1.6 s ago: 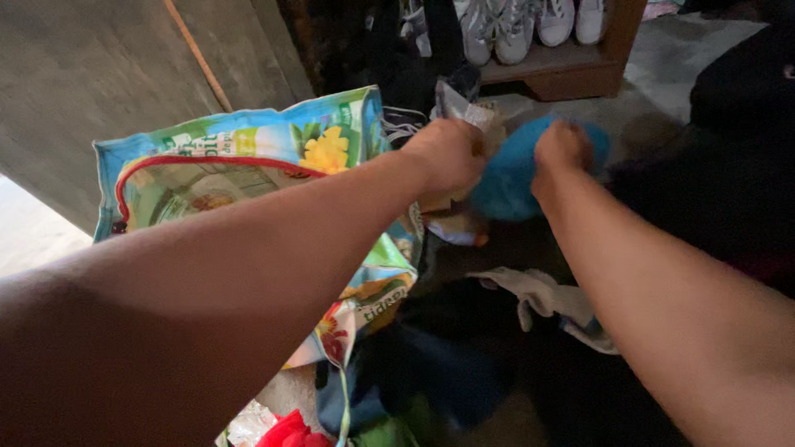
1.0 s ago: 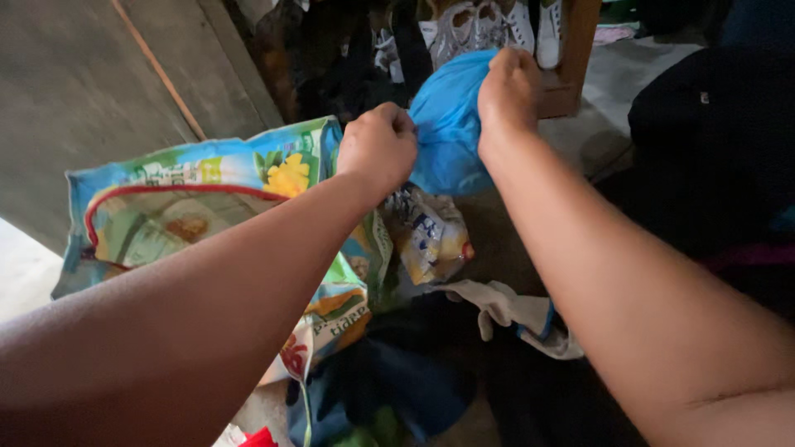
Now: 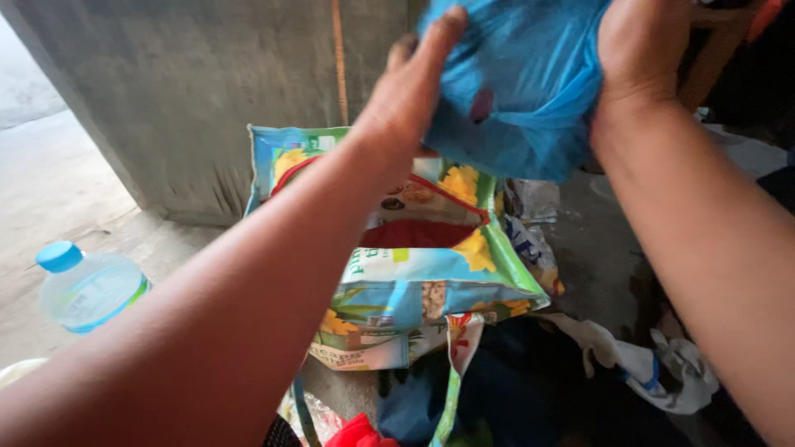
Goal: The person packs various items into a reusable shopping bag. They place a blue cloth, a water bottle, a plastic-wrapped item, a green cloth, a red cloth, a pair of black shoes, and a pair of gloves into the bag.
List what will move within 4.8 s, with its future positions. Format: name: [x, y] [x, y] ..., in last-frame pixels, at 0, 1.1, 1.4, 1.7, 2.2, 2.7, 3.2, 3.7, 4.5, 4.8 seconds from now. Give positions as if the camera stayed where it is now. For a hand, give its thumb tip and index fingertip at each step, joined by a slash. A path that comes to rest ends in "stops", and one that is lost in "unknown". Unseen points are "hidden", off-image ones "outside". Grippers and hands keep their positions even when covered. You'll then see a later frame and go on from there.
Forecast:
blue plastic bundle: [515, 84] [333, 209] [337, 193] [367, 219] [372, 241] [385, 246] [385, 246] hidden hidden hidden
pineapple-print shopping bag: [404, 255] [389, 265] [388, 259] [400, 263] [386, 254] [394, 253] [398, 252] [382, 240] [372, 242] [377, 247]
left hand: [453, 22]/[423, 35] [350, 178]/[347, 161] [358, 201]/[351, 192] [372, 216]/[359, 215] [381, 223]/[376, 215] [379, 199]/[373, 194] [398, 235]/[387, 237] [378, 186]/[381, 178] [495, 286]/[492, 287] [464, 307]/[468, 300]
right hand: [616, 14]/[609, 13] [384, 244]/[369, 158] [409, 228]/[371, 200] [412, 247]/[383, 216] [410, 253]/[400, 220] [435, 197]/[438, 188] [484, 181]/[508, 176] [531, 208]/[536, 230] [461, 424]/[447, 405] [419, 434]/[399, 378]

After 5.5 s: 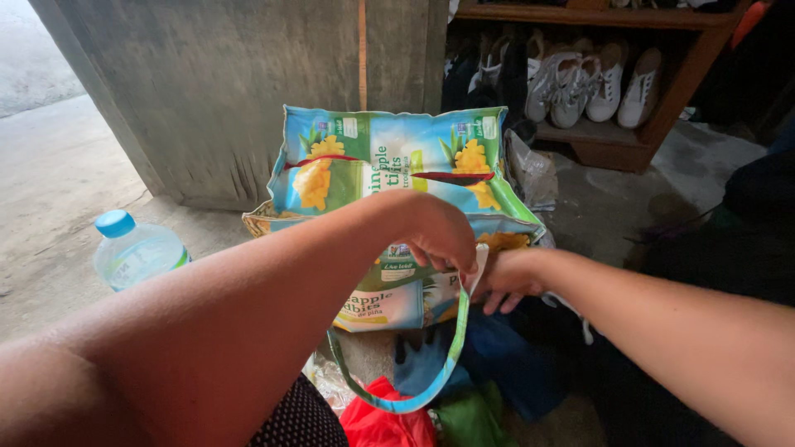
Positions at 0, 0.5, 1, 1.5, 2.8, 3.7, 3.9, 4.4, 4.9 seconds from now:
pineapple-print shopping bag: [395, 217] [411, 207] stops
long dark item wrapped in clear plastic: hidden [252, 297] [252, 297] [252, 297] [257, 324] [155, 201] [120, 172] [270, 162] [436, 62]
left hand: [473, 273]/[472, 272] [434, 169]/[438, 173] [260, 166]/[270, 167] [287, 294]/[283, 295] [325, 336]/[319, 333] [246, 223]/[237, 209] [255, 214]/[257, 193] [340, 166]/[360, 151] [439, 98]/[473, 28]
right hand: [461, 290]/[459, 294] [517, 303]/[507, 291] [360, 134]/[357, 137] [272, 271]/[263, 260] [272, 304]/[282, 296] [241, 164]/[243, 150] [279, 128]/[205, 58] [397, 63]/[372, 40] outside

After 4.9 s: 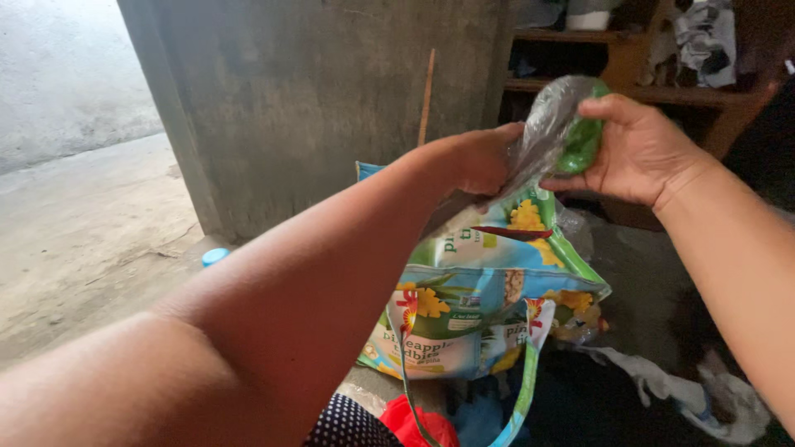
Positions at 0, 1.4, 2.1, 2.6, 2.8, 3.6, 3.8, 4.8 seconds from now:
pineapple-print shopping bag: [478, 273] [458, 278] [457, 275] [462, 279] [458, 269] stops
long dark item wrapped in clear plastic: [515, 168] [494, 224] hidden hidden hidden hidden hidden hidden
left hand: [501, 187]/[531, 133] [424, 234]/[430, 224] [449, 235]/[431, 227] [450, 222]/[451, 220] [491, 218]/[496, 211] [596, 257]/[601, 256] [622, 280]/[617, 269] [592, 277]/[578, 267]
right hand: [574, 113]/[548, 112] [514, 192]/[511, 198] [496, 247]/[508, 225] [539, 215]/[536, 223] [587, 218]/[579, 226] [620, 279]/[612, 279] [611, 283]/[600, 290] [564, 316]/[559, 310]

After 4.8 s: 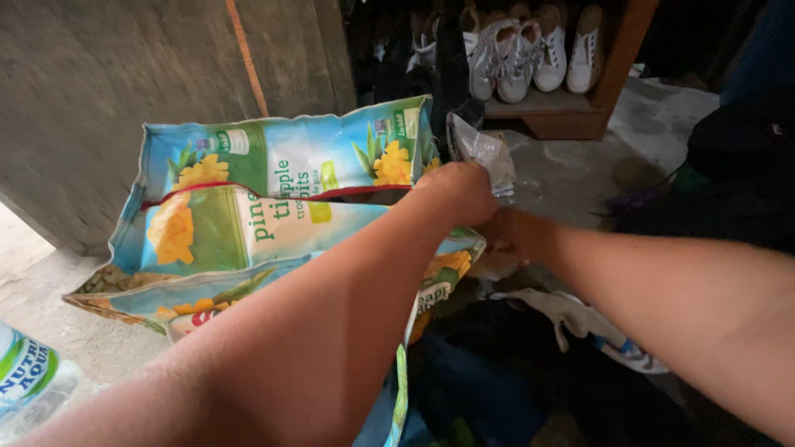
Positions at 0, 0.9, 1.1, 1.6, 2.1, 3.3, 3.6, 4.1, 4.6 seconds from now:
pineapple-print shopping bag: [280, 236] [280, 236] [280, 236] [280, 236] [298, 252] [313, 247] [317, 241] [297, 224] [297, 224]
crumpled orange, white and blue sack: [494, 255] [502, 107] [498, 105] [470, 46] [291, 114] [316, 178] [316, 178] hidden hidden
left hand: [487, 202]/[475, 191] [492, 102]/[485, 127] [504, 118]/[488, 124] [452, 75]/[444, 61] [241, 181]/[259, 177] [296, 176]/[295, 158] [323, 187]/[329, 163] [365, 175]/[354, 175] [462, 141]/[466, 138]
right hand: [476, 247]/[473, 241] [559, 109]/[561, 101] [570, 113]/[562, 115] [498, 46]/[494, 11] [319, 109]/[307, 49] [379, 179]/[348, 129] [367, 145]/[355, 120] [430, 70]/[431, 73] [520, 161]/[518, 164]

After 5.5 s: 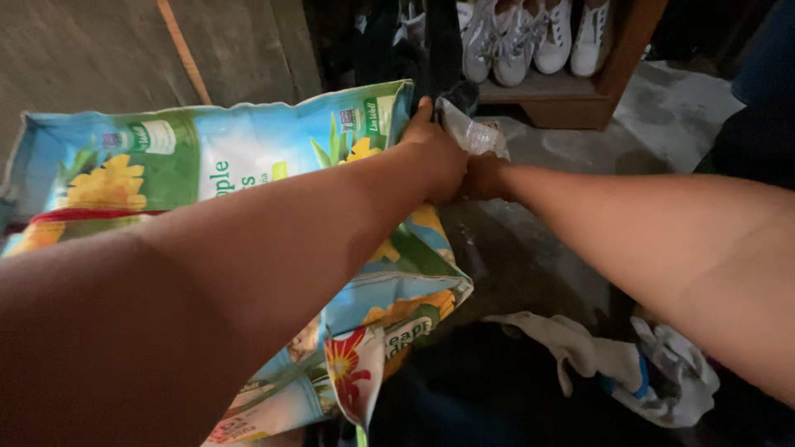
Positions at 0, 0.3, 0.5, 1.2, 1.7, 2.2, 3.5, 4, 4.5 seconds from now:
folded orange and white sack: [475, 139] [471, 141] [470, 138] [479, 148] [461, 135] [448, 127] [456, 140] [461, 159] [469, 153]
left hand: [443, 190]/[443, 168] [452, 194]/[446, 175] [461, 193]/[453, 181] [468, 204]/[458, 183] [475, 218]/[466, 194] [440, 234]/[444, 214] [446, 179]/[446, 169] [443, 183]/[436, 177] [435, 190]/[425, 188]
right hand: [451, 193]/[452, 174] [453, 188]/[452, 171] [453, 185]/[451, 168] [460, 205]/[457, 186] [466, 173]/[476, 152] [462, 157]/[483, 147] [469, 175]/[462, 154] [435, 201]/[434, 175] [445, 193]/[447, 183]

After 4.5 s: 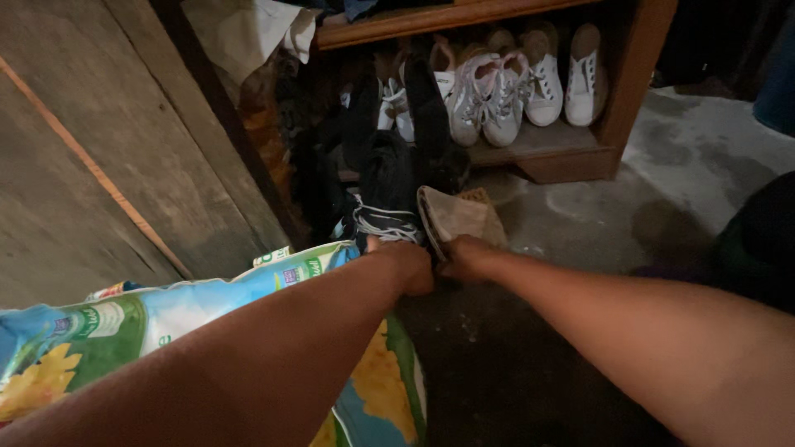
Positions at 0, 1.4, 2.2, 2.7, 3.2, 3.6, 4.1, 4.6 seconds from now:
pineapple-print shopping bag: [211, 354] [211, 354] [242, 420] [271, 414] [275, 412] [280, 400] [301, 394] [328, 370]
folded orange and white sack: [462, 223] [446, 165] [132, 207] [104, 291] outside [28, 442] [104, 433] hidden
left hand: [424, 283]/[415, 275] [423, 174]/[419, 173] [146, 424]/[179, 319] [138, 395]/[146, 358] [124, 342]/[136, 324] [101, 321]/[119, 310] [130, 360]/[138, 321] [248, 267]/[259, 254]
right hand: [441, 272]/[443, 256] [464, 131]/[476, 135] [135, 212]/[145, 165] [106, 301]/[125, 237] outside outside/[60, 416] [142, 420]/[155, 383] [377, 210]/[393, 187]

